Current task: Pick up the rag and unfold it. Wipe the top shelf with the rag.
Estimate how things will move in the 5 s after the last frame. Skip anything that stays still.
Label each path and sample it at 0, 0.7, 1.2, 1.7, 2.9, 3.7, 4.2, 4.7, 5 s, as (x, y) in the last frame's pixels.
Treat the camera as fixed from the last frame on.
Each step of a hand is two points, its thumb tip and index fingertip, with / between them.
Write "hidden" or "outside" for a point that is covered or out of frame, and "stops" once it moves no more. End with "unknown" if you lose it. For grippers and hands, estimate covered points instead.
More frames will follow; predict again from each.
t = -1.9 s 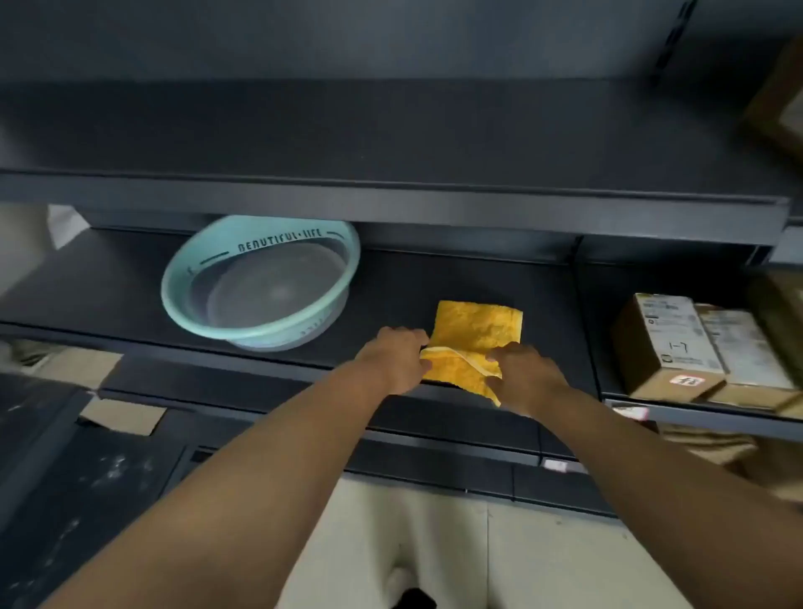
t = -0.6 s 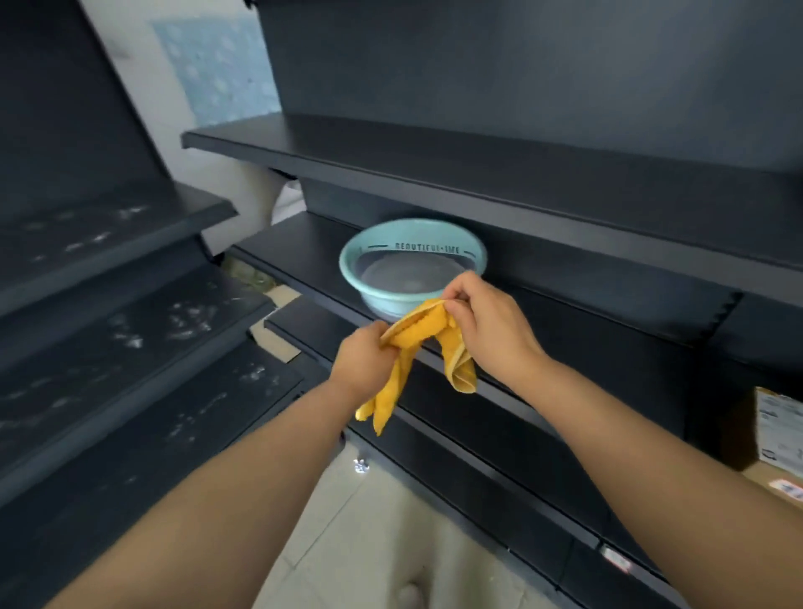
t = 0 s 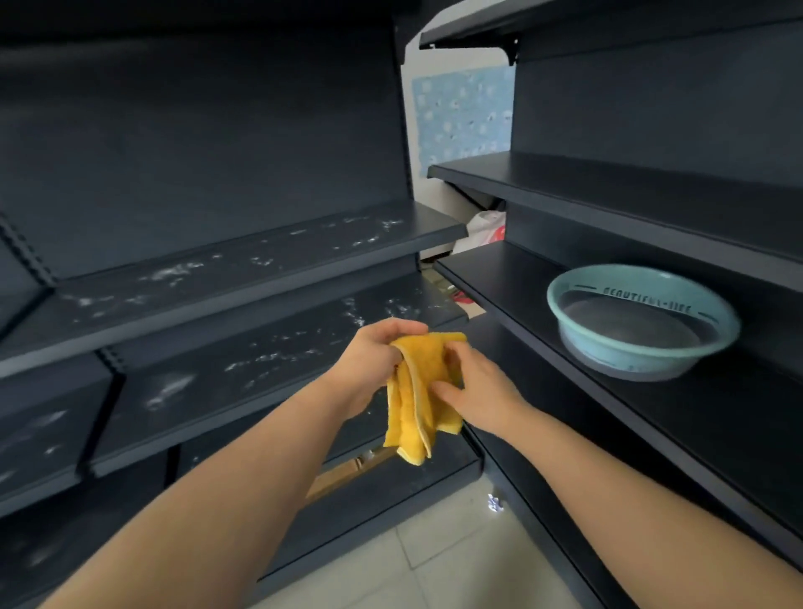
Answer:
yellow rag: (420, 393) (351, 304) (399, 212) (408, 229) (372, 236) (344, 233) (399, 218) (423, 220) (403, 227)
left hand: (394, 358)/(425, 336) (361, 288)/(367, 270) (392, 196)/(401, 183) (418, 213)/(414, 226) (348, 213)/(352, 219) (294, 227)/(298, 226) (335, 220)/(339, 218) (341, 224)/(345, 221) (310, 230)/(313, 227)
right hand: (429, 381)/(440, 349) (383, 252)/(381, 255) (418, 182)/(413, 181) (429, 214)/(419, 213) (365, 212)/(373, 216) (329, 221)/(323, 215) (392, 208)/(387, 200) (424, 210)/(413, 201) (397, 217)/(387, 208)

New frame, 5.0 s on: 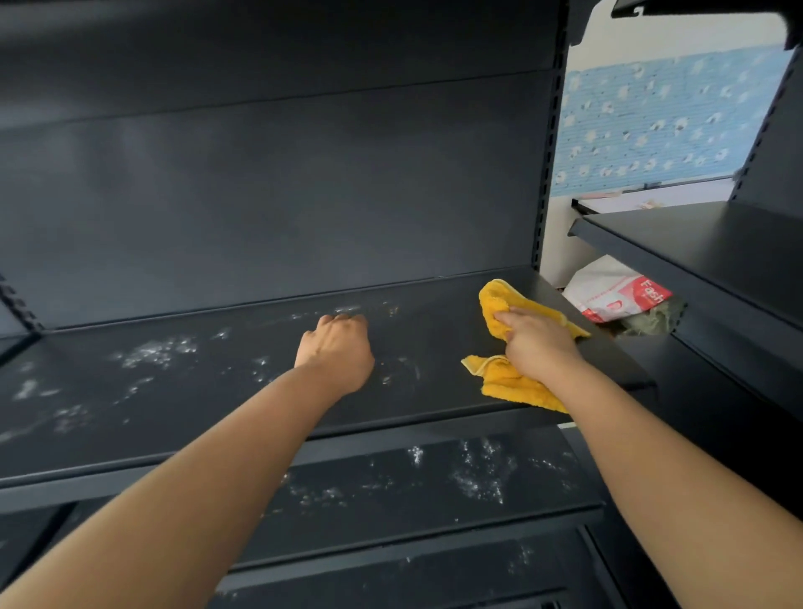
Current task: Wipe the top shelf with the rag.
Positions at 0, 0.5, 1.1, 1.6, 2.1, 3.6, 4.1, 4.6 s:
yellow rag: (518, 348) (391, 377) (459, 394) (389, 387) (407, 350) (199, 374) (354, 368) (320, 404)
left hand: (350, 345)/(360, 329) (286, 366)/(307, 341) (297, 363)/(320, 339) (351, 329)/(356, 346) (427, 326)/(430, 309) (212, 359)/(219, 358) (368, 357)/(371, 347) (321, 385)/(337, 363)
right hand: (512, 330)/(496, 304) (383, 353)/(365, 337) (445, 357)/(430, 345) (397, 325)/(392, 325) (474, 340)/(456, 332) (344, 358)/(320, 346) (456, 381)/(427, 358) (400, 398)/(377, 387)

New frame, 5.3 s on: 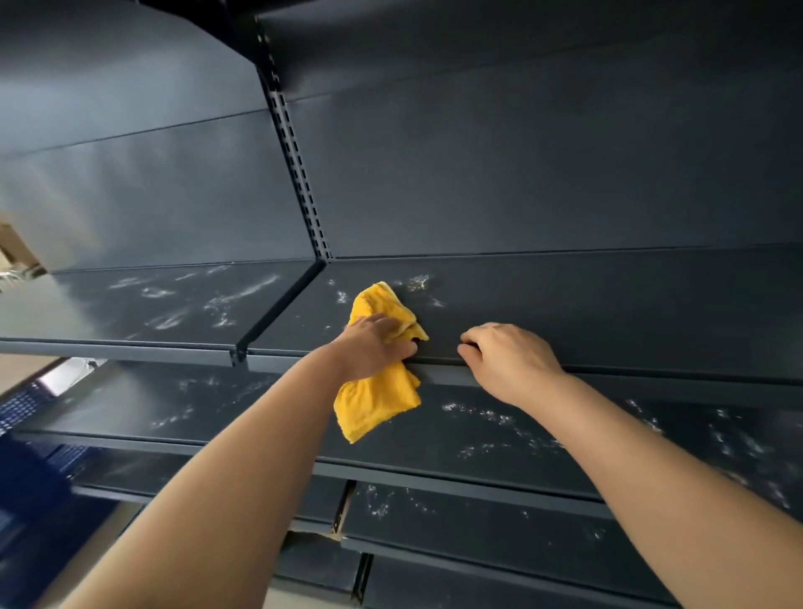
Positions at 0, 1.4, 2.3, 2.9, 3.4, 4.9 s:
yellow rag: (378, 362) (422, 355) (398, 302) (340, 304) (314, 330) (429, 351)
left hand: (412, 342)/(399, 317) (463, 324)/(461, 301) (420, 271)/(408, 260) (357, 273)/(347, 265) (332, 298)/(323, 285) (452, 321)/(451, 303)
right hand: (461, 339)/(465, 342) (513, 332)/(494, 323) (452, 294)/(440, 282) (396, 297)/(386, 287) (409, 309)/(400, 307) (520, 325)/(500, 305)

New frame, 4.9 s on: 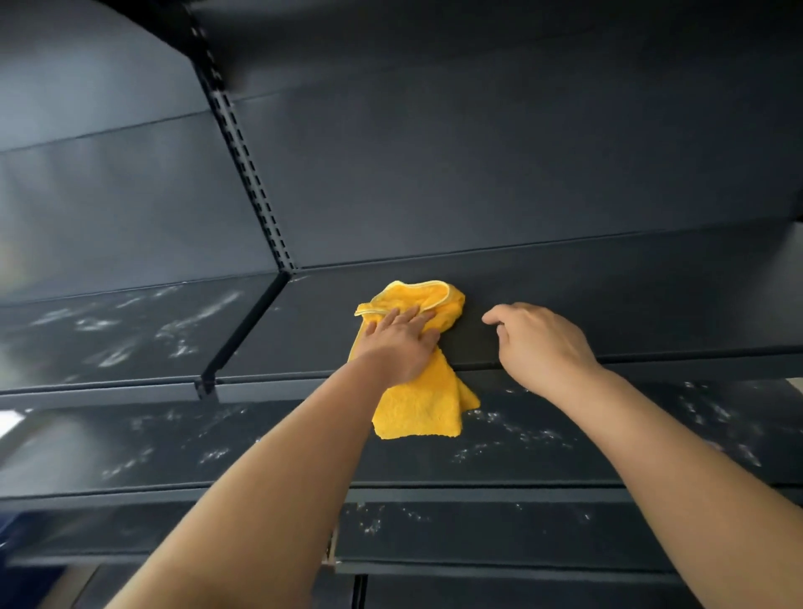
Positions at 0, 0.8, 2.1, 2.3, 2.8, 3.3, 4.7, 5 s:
yellow rag: (415, 359) (285, 356) (277, 339) (263, 363) (189, 372) (246, 318) (178, 317) (223, 310)
left hand: (437, 325)/(431, 306) (197, 313)/(216, 313) (175, 303)/(206, 279) (142, 314)/(175, 289) (74, 335)/(107, 315) (140, 296)/(167, 278) (170, 294)/(179, 281) (221, 286)/(236, 272)
right hand: (509, 323)/(485, 304) (224, 352)/(254, 317) (236, 330)/(256, 309) (236, 328)/(251, 328) (130, 345)/(163, 330) (203, 296)/(233, 285) (196, 294)/(199, 283) (231, 303)/(231, 298)

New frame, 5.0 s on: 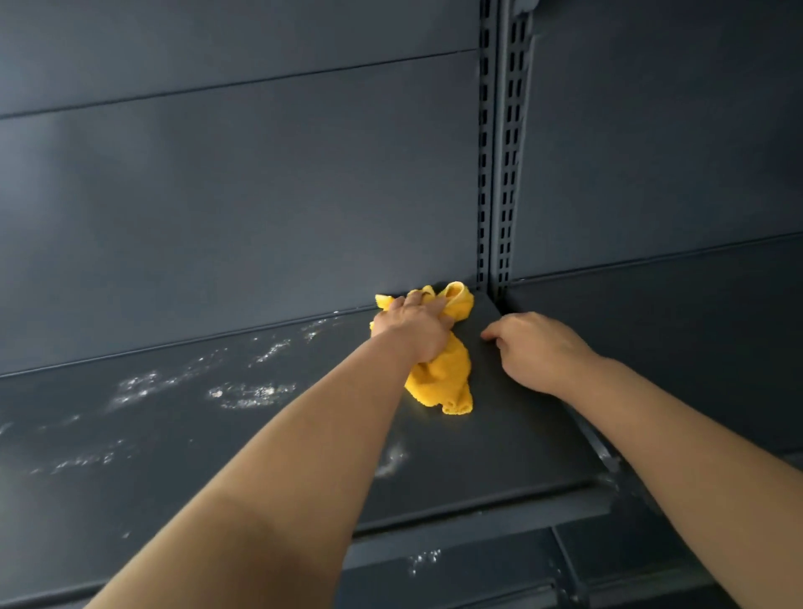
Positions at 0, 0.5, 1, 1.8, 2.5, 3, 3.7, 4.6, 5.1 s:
yellow rag: (430, 345) (399, 345) (279, 370) (343, 375) (298, 381) (403, 409) (176, 490) (176, 475) (278, 377)
left hand: (449, 311)/(442, 290) (390, 319)/(390, 298) (267, 339)/(253, 338) (322, 307)/(308, 278) (338, 357)/(317, 342) (457, 393)/(421, 351) (233, 470)/(229, 424) (233, 462)/(247, 411) (318, 361)/(313, 336)
right hand: (505, 337)/(476, 327) (482, 334)/(448, 324) (384, 355)/(355, 341) (453, 344)/(430, 341) (464, 368)/(443, 360) (489, 370)/(463, 355) (286, 445)/(294, 429) (294, 412)/(287, 394) (347, 380)/(341, 373)

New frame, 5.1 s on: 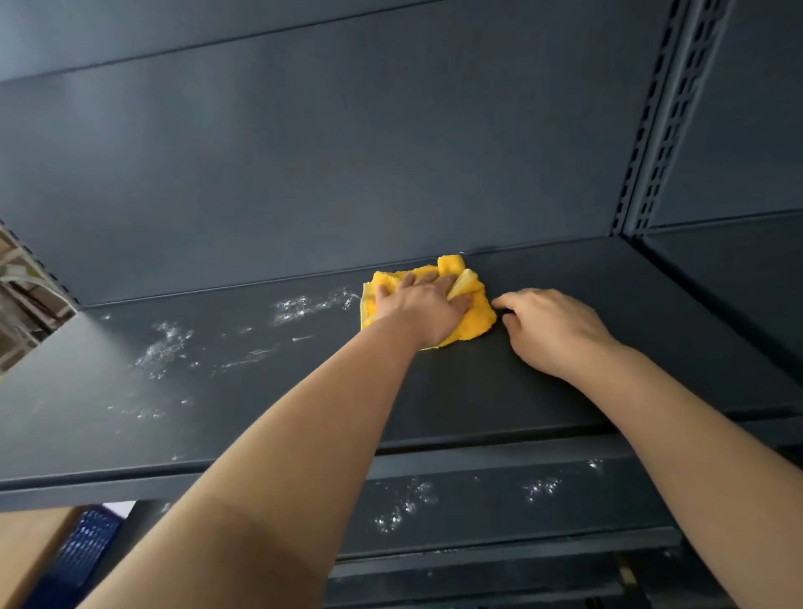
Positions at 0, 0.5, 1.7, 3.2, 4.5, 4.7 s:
yellow rag: (429, 304) (305, 304) (106, 354) outside (10, 421) (81, 405)
left hand: (469, 291)/(452, 271) (340, 287)/(329, 274) (145, 334)/(141, 319) (37, 392)/(58, 371) (74, 389)/(63, 358) (137, 379)/(132, 342)
right hand: (509, 306)/(493, 303) (406, 323)/(391, 310) (295, 359)/(284, 341) (98, 421)/(112, 420) (170, 400)/(166, 391) (218, 389)/(207, 372)

